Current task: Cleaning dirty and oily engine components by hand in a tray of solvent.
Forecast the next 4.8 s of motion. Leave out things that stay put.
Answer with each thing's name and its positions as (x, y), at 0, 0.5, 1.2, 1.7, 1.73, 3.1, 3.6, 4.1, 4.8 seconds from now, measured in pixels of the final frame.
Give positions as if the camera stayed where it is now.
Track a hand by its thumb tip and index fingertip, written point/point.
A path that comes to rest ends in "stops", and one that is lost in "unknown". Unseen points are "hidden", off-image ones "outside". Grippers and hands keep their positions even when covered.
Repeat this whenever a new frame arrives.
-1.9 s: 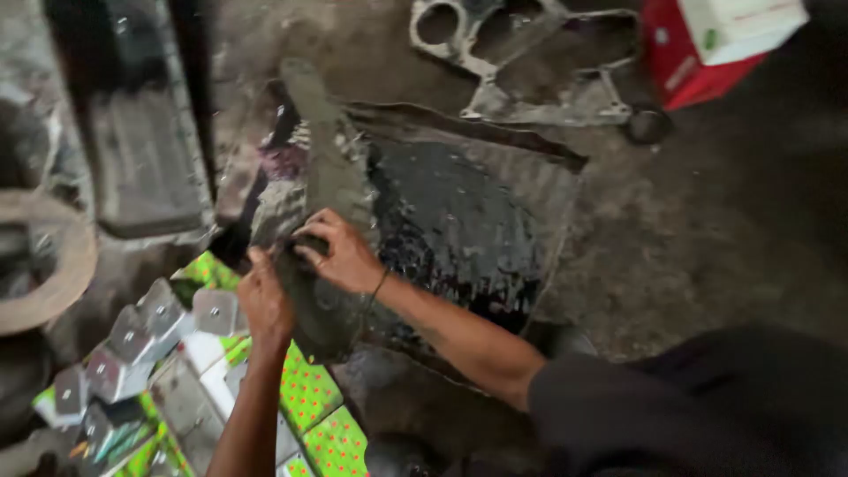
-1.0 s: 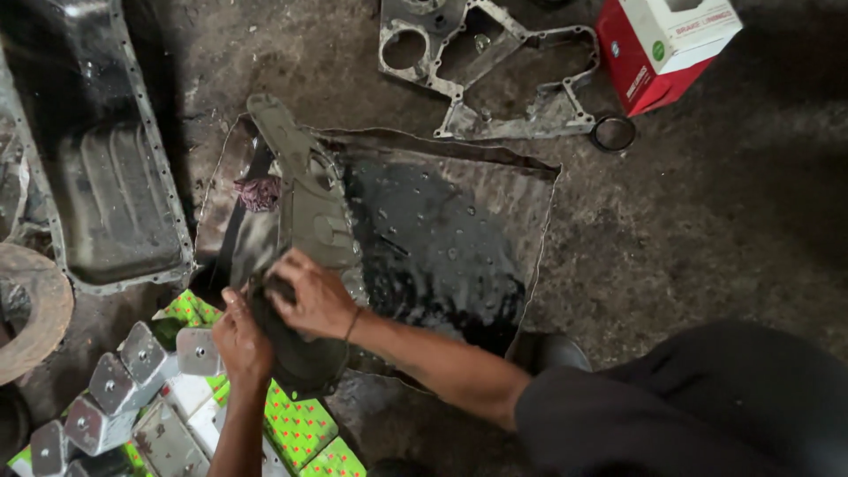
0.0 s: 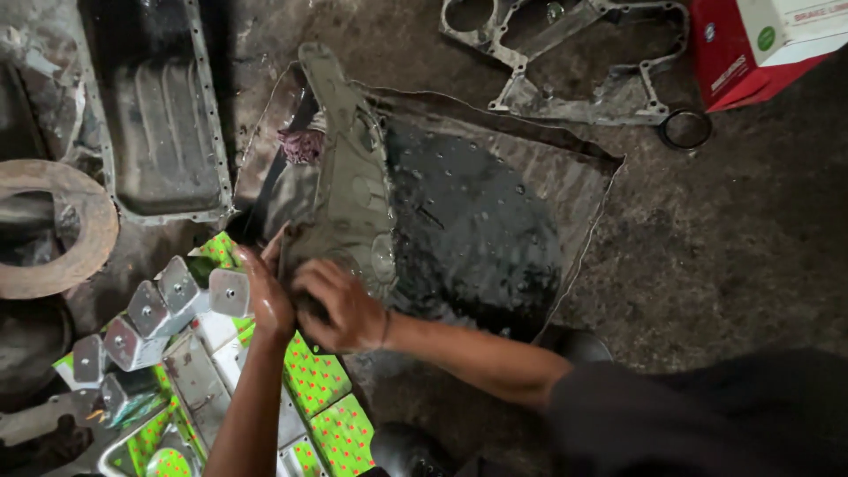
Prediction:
grey metal timing cover plate: (350, 212) (347, 212) (348, 213) (336, 225) (335, 227) (345, 234) (331, 235) stops
dark scouring pad: (307, 302) (290, 280) (315, 312) (370, 299) (369, 300) (388, 287) (395, 252) (461, 168) (470, 178)
left hand: (244, 254)/(288, 231) (240, 249)/(293, 229) (279, 246)/(284, 223) (292, 237)/(289, 216) (293, 237)/(290, 217) (295, 237)/(297, 222) (291, 240)/(290, 224) stops
right hand: (304, 309)/(298, 285) (282, 279)/(283, 261) (309, 320)/(310, 299) (376, 329)/(362, 317) (375, 329)/(361, 316) (397, 315)/(390, 302) (402, 249)/(401, 236) (440, 182)/(456, 165) (443, 191)/(465, 160)

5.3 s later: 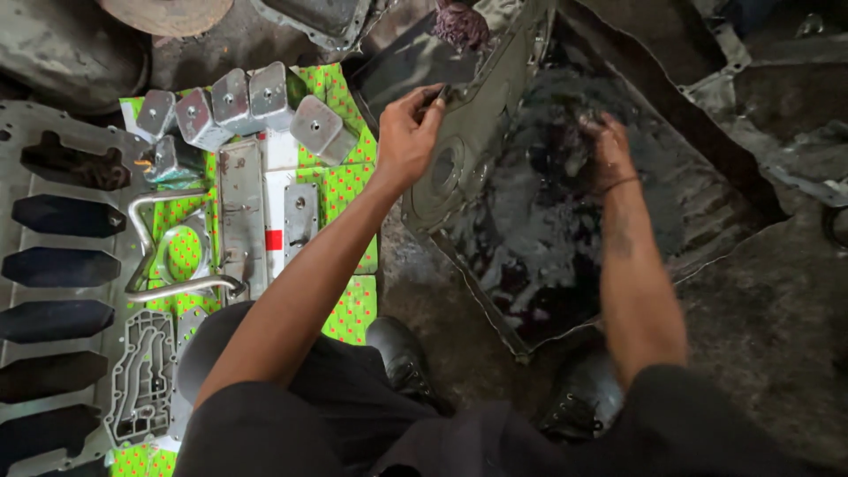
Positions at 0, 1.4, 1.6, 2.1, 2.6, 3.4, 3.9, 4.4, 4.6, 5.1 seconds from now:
grey metal timing cover plate: (477, 114) (500, 107) (497, 120) (492, 117) (487, 125) (486, 139) (503, 124) (495, 131) (487, 131) (466, 138)
dark scouring pad: (583, 136) (461, 187) (469, 208) (525, 164) (617, 117) (638, 165) (632, 165) (630, 162) (630, 153) (560, 132)
left hand: (440, 102)/(441, 87) (452, 87)/(467, 98) (458, 101)/(459, 90) (455, 104)/(455, 91) (451, 107)/(455, 100) (460, 118)/(461, 106) (471, 109)/(472, 100) (465, 109)/(465, 98) (458, 115)/(458, 103) (440, 121)/(439, 104)
right hand: (599, 125)/(597, 110) (449, 186)/(460, 178) (458, 223)/(457, 219) (537, 150)/(554, 145) (596, 130)/(615, 108) (633, 150)/(663, 161) (617, 180)/(637, 139) (608, 169)/(641, 136) (630, 158)/(644, 148) (572, 121)/(560, 99)

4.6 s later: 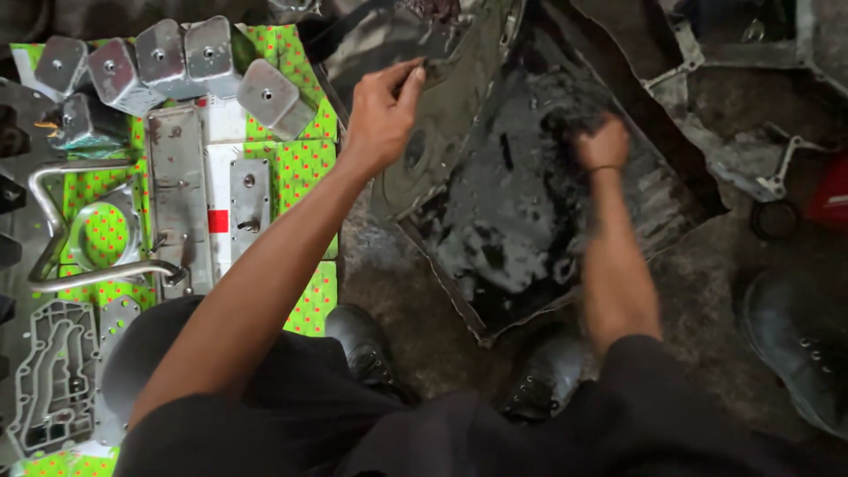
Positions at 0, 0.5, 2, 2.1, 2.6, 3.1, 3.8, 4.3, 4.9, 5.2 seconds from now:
grey metal timing cover plate: (450, 93) (427, 99) (436, 91) (432, 97) (468, 132) (513, 159) (524, 153) (510, 168) (478, 166) (483, 169)
dark scouring pad: (583, 130) (526, 98) (440, 68) (442, 74) (486, 74) (535, 114) (615, 45) (718, 53) (610, 85) (590, 95)
left hand: (420, 71)/(420, 58) (399, 76)/(398, 58) (480, 145)/(439, 115) (484, 152)/(433, 108) (497, 161)/(487, 122) (485, 128)/(482, 103) (531, 102)/(528, 64) (554, 105)/(546, 82) (493, 114)/(485, 94) (491, 122)/(486, 108)
right hand: (583, 134)/(596, 125) (540, 86)/(527, 62) (441, 111)/(437, 86) (443, 114)/(437, 89) (488, 112)/(469, 75) (545, 153)/(514, 116) (584, 107)/(594, 61) (679, 65)/(716, 43) (579, 102)/(603, 88) (561, 119)/(582, 103)

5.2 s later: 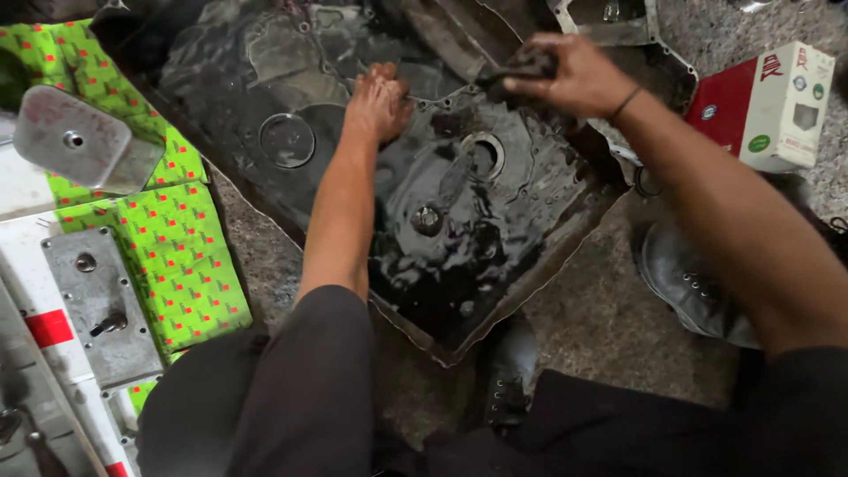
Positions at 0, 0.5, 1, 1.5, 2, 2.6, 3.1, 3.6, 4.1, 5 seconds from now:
grey metal timing cover plate: (413, 156) (430, 128) (416, 129) (414, 130) (411, 128) (414, 128) (416, 130) (413, 125) stops
dark scouring pad: (527, 66) (484, 110) (443, 132) (455, 116) (489, 86) (511, 86) (454, 91) (433, 82) (440, 89) (464, 102)
left hand: (411, 108)/(402, 96) (467, 194)/(433, 126) (461, 206)/(426, 136) (459, 210)/(421, 137) (458, 210)/(421, 136) (456, 209)/(423, 134) stops
right hand: (509, 91)/(518, 75) (467, 122)/(478, 107) (451, 138)/(450, 119) (453, 131)/(442, 112) (484, 103)/(478, 82) (505, 104)/(503, 82) (450, 103)/(443, 77) (429, 101)/(425, 73) (426, 116)/(426, 95) (457, 104)/(464, 73)

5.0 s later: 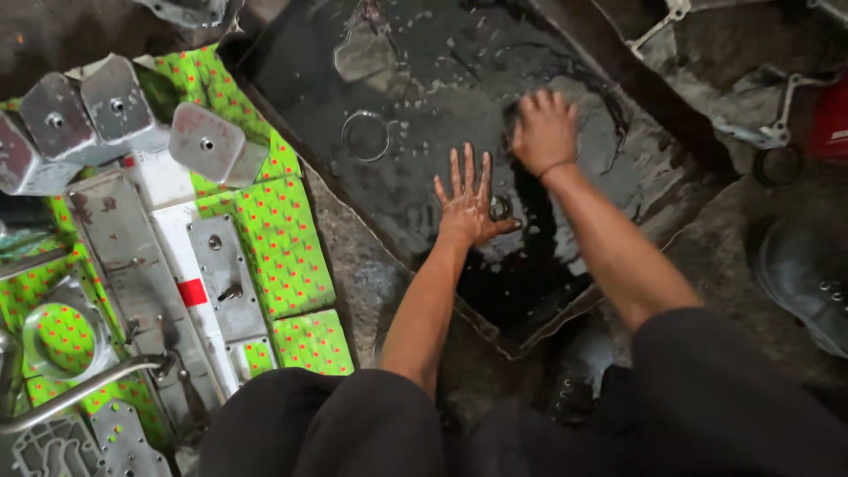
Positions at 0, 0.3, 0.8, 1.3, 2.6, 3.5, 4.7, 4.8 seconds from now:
dark scouring pad: (533, 117) (527, 120) (590, 142) (591, 162) (638, 142) (589, 163) (501, 87) (503, 101)
left hand: (518, 228)/(485, 150) (516, 227)/(485, 150) (515, 229)/(483, 151) (514, 223)/(485, 148) (518, 227)/(492, 149) (511, 213)/(482, 148) (485, 235)/(484, 162) (489, 236)/(482, 163)
right hand: (525, 118)/(536, 85) (508, 140)/(516, 108) (569, 142)/(588, 124) (572, 160)/(594, 144) (607, 139)/(626, 131) (574, 158)/(590, 139) (477, 92)/(488, 66) (480, 111)/(487, 88)

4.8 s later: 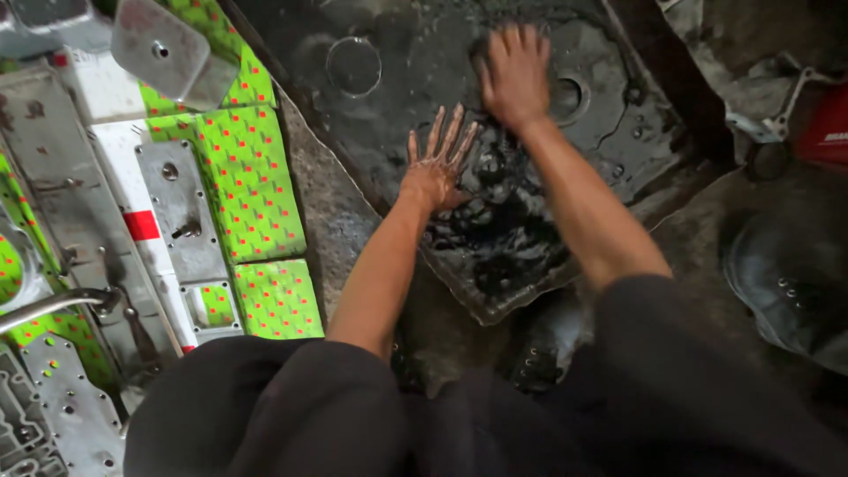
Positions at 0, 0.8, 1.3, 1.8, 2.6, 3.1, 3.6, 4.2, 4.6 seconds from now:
grey metal timing cover plate: (474, 98) (477, 97) (473, 100) (487, 106) (486, 115) (485, 117) (485, 119) (482, 110) (473, 120)
dark scouring pad: (506, 56) (488, 81) outside (498, 52) outside (421, 6) outside outside (410, 40)
left hand: (470, 204)/(474, 124) (470, 202)/(474, 133) (456, 202)/(465, 153) (469, 211)/(484, 158) (474, 212)/(485, 156) (473, 216)/(490, 157) (472, 212)/(482, 158) (471, 210)/(483, 151) (465, 218)/(487, 151)
right hand: (480, 63)/(491, 37) (475, 104)/(469, 80) outside (479, 75)/(480, 52) (373, 7)/outside (399, 35)/outside outside outside (409, 71)/(390, 58)

